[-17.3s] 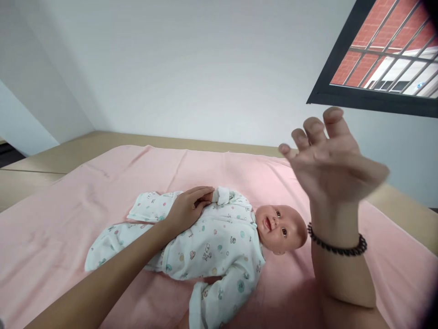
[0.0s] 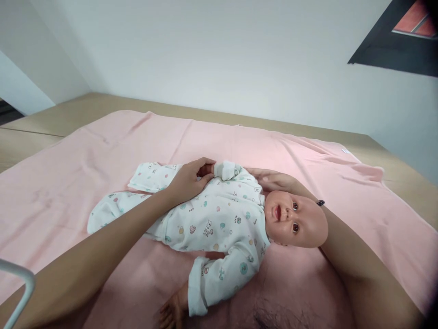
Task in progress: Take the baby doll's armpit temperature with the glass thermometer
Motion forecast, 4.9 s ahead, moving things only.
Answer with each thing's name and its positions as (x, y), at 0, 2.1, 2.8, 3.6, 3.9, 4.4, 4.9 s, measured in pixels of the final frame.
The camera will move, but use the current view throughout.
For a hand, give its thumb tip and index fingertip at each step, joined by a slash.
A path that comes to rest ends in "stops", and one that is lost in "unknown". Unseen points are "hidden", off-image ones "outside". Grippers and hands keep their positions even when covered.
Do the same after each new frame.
white patterned baby shirt: (220, 222) (220, 227) (215, 234) (219, 238) stops
left hand: (214, 176)/(216, 166) (210, 163)/(215, 161) (210, 163)/(215, 161) (208, 158)/(217, 165) (198, 150)/(216, 166) (209, 182)/(213, 176) (210, 161)/(204, 165)
right hand: (251, 181)/(243, 178) (242, 326)/(214, 277) (235, 301)/(212, 266) (246, 214)/(236, 186) (250, 193)/(248, 170) (256, 206)/(263, 211) (253, 187)/(253, 181)

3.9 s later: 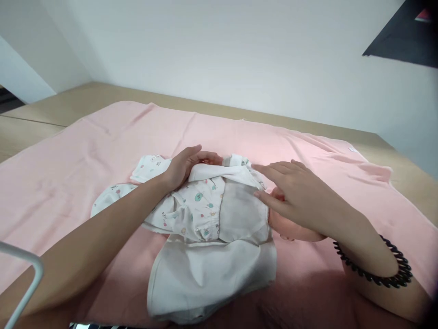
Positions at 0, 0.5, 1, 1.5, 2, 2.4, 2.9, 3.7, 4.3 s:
left hand: (202, 143)/(220, 160) (213, 177)/(216, 171) (214, 155)/(208, 159) (211, 160)/(211, 161) (209, 156)/(198, 147) (205, 162)/(208, 153) (209, 162)/(214, 156) (212, 165)/(215, 159) unknown
right hand: (256, 189)/(254, 165) (261, 202)/(268, 207) (259, 183)/(258, 177) (266, 173)/(260, 166) unknown

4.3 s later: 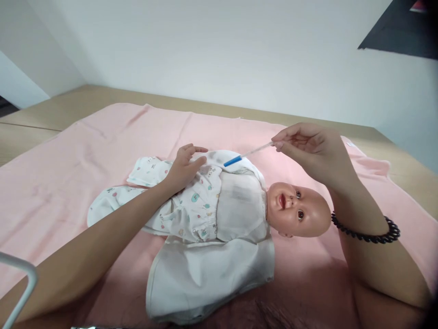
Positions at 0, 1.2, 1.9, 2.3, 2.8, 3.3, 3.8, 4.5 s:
glass thermometer with blue tip: (250, 153) (245, 154) (382, 63) (287, 124) (315, 116) (300, 118) (279, 137) (274, 152)
right hand: (274, 146)/(273, 143) (260, 157)/(263, 151) (333, 104)/(317, 107) (324, 118)/(326, 120) (331, 120)/(326, 123) (321, 121)/(321, 126) (307, 132)/(306, 133) (286, 153)/(290, 151)

